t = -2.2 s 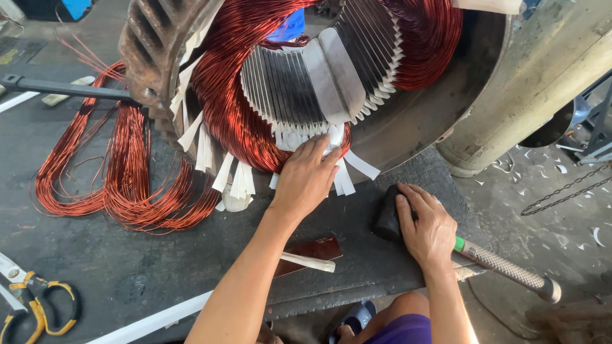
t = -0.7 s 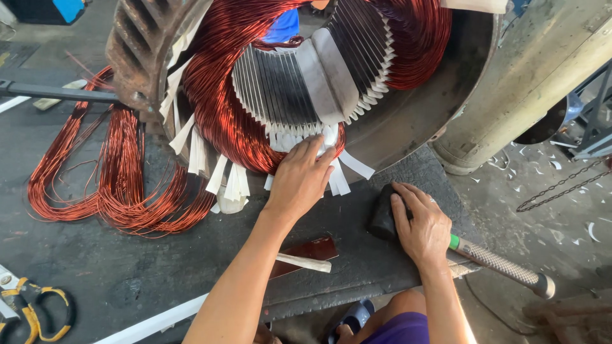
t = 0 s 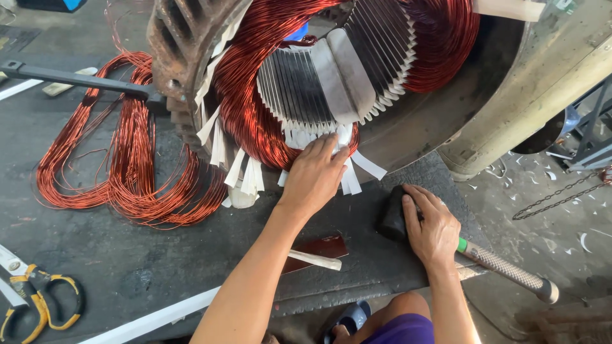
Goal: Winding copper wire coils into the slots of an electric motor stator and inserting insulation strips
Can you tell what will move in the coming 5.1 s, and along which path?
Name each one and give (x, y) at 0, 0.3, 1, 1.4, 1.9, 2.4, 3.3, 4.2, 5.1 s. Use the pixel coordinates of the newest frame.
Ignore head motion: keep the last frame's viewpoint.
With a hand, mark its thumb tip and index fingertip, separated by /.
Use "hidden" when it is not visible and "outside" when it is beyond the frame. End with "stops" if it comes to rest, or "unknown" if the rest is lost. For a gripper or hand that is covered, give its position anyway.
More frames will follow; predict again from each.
copper wire coil: hidden hidden hidden (344, 37) (344, 37) (344, 37) (344, 37) (344, 37) (374, 108)
left hand: (343, 166)/(344, 151) (343, 166)/(344, 152) (358, 137)/(349, 114) (368, 141)/(365, 103) (360, 142)/(366, 102) (361, 146)/(366, 106) (362, 146)/(368, 108) (377, 136)/(365, 122) (338, 117)/(334, 108)
right hand: (405, 198)/(404, 187) (406, 198)/(404, 187) (406, 196)/(405, 186) (407, 195)/(406, 186) (407, 196)/(406, 186) (407, 195)/(406, 186) (407, 196)/(406, 186) (407, 196)/(407, 186) (365, 162)/(373, 136)

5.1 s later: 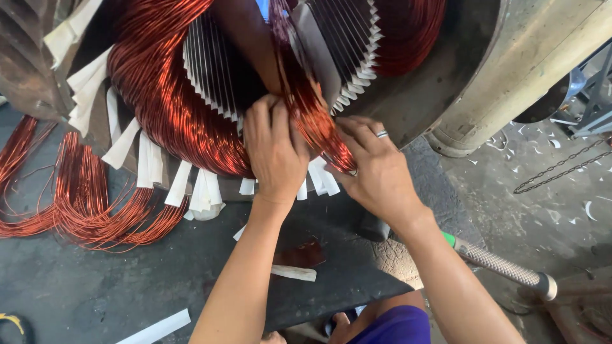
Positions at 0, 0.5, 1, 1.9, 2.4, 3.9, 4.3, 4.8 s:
copper wire coil: (311, 110) (336, 117) (319, 126) (334, 132) (328, 143) (345, 139) (339, 146) (342, 148)
pair of long white insulation guide strips: (318, 53) (318, 53) (318, 53) (319, 56) (320, 65) (248, 60) (248, 67) hidden
left hand: (292, 114)/(288, 104) (307, 127)/(304, 122) (315, 110)/(299, 92) (356, 102)/(319, 89) (304, 130)/(296, 124) (238, 112)/(236, 102) (260, 109)/(237, 106) (266, 110)/(236, 113)
right hand: (330, 163)/(335, 133) (332, 161)/(342, 159) (347, 152)/(345, 150) (347, 146)/(347, 139) (353, 146)/(347, 139) stops

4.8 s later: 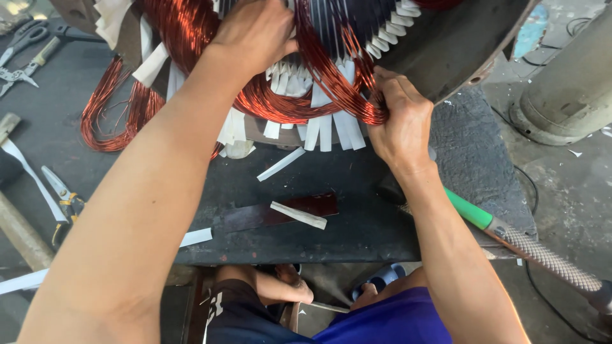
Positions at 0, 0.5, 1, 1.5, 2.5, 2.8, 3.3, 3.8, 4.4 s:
pair of long white insulation guide strips: hidden hidden hidden hidden (270, 27) (266, 51) (264, 39) (249, 111) (246, 120)
left hand: (294, 52)/(263, 52) (296, 45)/(268, 48) (299, 50)/(270, 47) (300, 49)/(278, 44) (263, 70)/(267, 70) (270, 115)/(256, 106) (258, 79)/(256, 73) (249, 196)/(229, 199) (243, 211)/(223, 208)

